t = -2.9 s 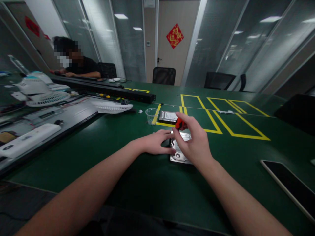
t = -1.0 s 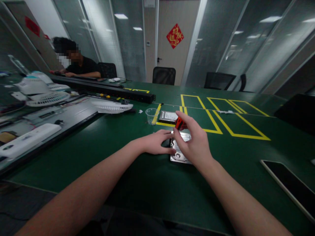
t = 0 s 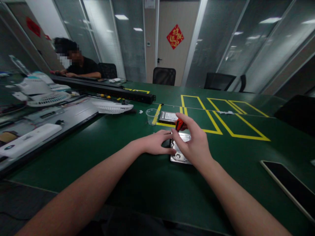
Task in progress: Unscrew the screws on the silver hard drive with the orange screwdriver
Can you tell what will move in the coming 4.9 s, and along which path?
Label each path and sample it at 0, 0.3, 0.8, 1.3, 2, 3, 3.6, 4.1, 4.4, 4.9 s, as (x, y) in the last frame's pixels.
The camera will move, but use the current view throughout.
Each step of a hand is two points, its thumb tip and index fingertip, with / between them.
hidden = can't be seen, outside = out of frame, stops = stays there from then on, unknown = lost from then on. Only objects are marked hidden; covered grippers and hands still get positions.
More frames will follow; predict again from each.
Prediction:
orange and black screwdriver: (179, 127) (179, 126) (180, 126) (180, 126) (179, 126) (180, 125) (184, 126) (186, 129) stops
right hand: (175, 130)/(171, 115) (176, 129)/(172, 113) (177, 129)/(173, 114) (177, 128)/(176, 112) (175, 129)/(174, 115) (177, 128)/(173, 114) (181, 130)/(181, 114) (180, 131)/(189, 115) (180, 132)/(188, 115) (179, 132)/(189, 113)

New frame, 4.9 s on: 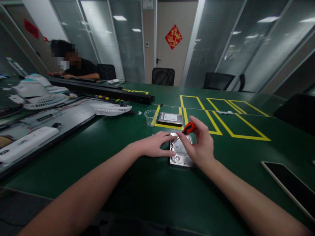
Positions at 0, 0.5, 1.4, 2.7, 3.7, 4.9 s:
right hand: (178, 134)/(188, 115) (177, 135)/(186, 116) (180, 134)/(187, 115) (177, 135)/(181, 116) (177, 135)/(185, 115) (179, 135)/(186, 114)

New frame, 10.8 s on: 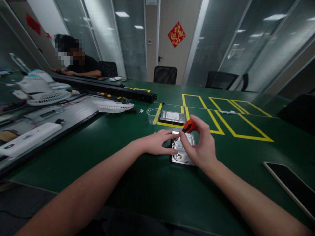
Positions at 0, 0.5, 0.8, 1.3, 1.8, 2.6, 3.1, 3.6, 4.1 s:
right hand: (182, 134)/(188, 115) (183, 133)/(189, 114) (181, 133)/(189, 115) (183, 134)/(188, 114) (183, 133)/(184, 115) (182, 133)/(184, 115) (181, 135)/(188, 114) (181, 134)/(182, 115) (180, 133)/(183, 116)

